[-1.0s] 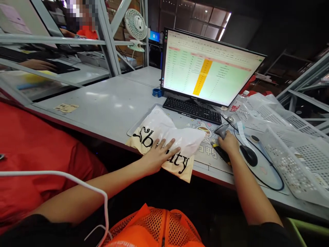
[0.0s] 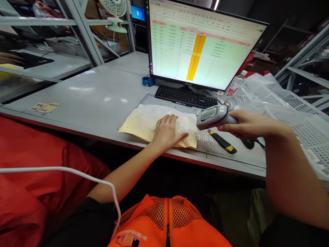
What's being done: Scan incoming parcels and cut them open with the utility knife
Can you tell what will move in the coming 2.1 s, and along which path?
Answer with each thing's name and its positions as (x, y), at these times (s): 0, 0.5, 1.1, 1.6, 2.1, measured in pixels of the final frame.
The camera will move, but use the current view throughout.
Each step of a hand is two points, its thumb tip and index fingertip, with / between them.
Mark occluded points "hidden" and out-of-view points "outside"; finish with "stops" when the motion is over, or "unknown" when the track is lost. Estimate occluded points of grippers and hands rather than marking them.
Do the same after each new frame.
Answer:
gray barcode scanner: (216, 121) (204, 133) (218, 116) (222, 122) (222, 122)
left hand: (186, 135)/(177, 122) (189, 145)/(178, 122) (165, 149)/(163, 126) (166, 150)/(163, 127) unknown

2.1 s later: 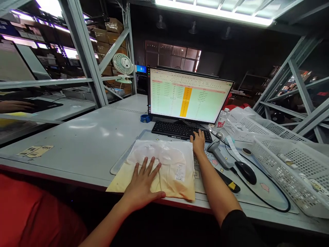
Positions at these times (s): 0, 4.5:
right hand: (192, 137)/(194, 132) (219, 154)/(221, 148)

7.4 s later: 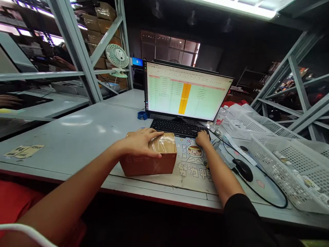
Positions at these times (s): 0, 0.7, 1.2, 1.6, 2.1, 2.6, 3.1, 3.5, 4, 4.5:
black and yellow utility knife: hidden hidden (211, 168) (205, 158) (205, 168) (209, 174) (207, 186) (205, 181) (207, 179) (208, 185)
taped cardboard box with red print: (149, 154) (147, 154) (157, 155) (158, 154) (159, 152) (158, 156) (157, 161) (158, 162) stops
left hand: (160, 155)/(162, 133) (160, 158)/(161, 133) (168, 159)/(170, 132) (143, 160)/(141, 129) (148, 164)/(148, 144) unknown
right hand: (196, 136)/(196, 132) (198, 137)/(196, 134) (211, 167)/(208, 160) (191, 142)/(190, 145) (187, 148)/(185, 152) (197, 154)/(192, 152) (194, 160)/(190, 158) (192, 157)/(187, 155) (191, 155)/(187, 155) (190, 159)/(188, 162)

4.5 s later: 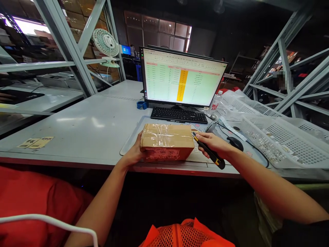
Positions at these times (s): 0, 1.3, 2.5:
black and yellow utility knife: (210, 152) (236, 132) (206, 149)
left hand: (154, 151)/(150, 132) (152, 151)/(148, 129) (174, 146)/(168, 140)
right hand: (194, 135)/(192, 138) (217, 135)/(205, 132) (171, 113)/(175, 119)

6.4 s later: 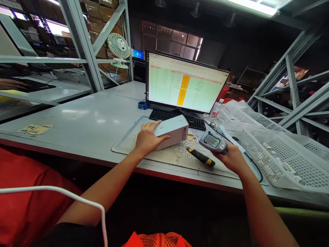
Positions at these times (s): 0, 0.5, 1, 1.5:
gray barcode scanner: (214, 143) (209, 137) (207, 129) (211, 141)
pale blue product box: (170, 132) (170, 137) (157, 130) (157, 130)
left hand: (169, 136)/(161, 121) (165, 138)/(156, 120) (151, 133)/(144, 122) (150, 134)/(144, 124)
right hand: (211, 150)/(212, 148) (208, 143)/(210, 140) (203, 125)/(205, 123) (186, 128)/(188, 124)

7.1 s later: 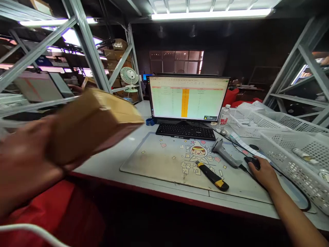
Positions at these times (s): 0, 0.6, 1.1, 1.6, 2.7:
gray barcode scanner: (224, 153) (224, 153) (224, 153) (222, 150) (211, 151)
taped cardboard box with white label: hidden (143, 148) (143, 148) (163, 145) (166, 146)
right hand: (250, 162)/(252, 157) (250, 162)/(255, 157) (250, 162)/(256, 157) (225, 158)/(229, 151) (213, 157)/(215, 155)

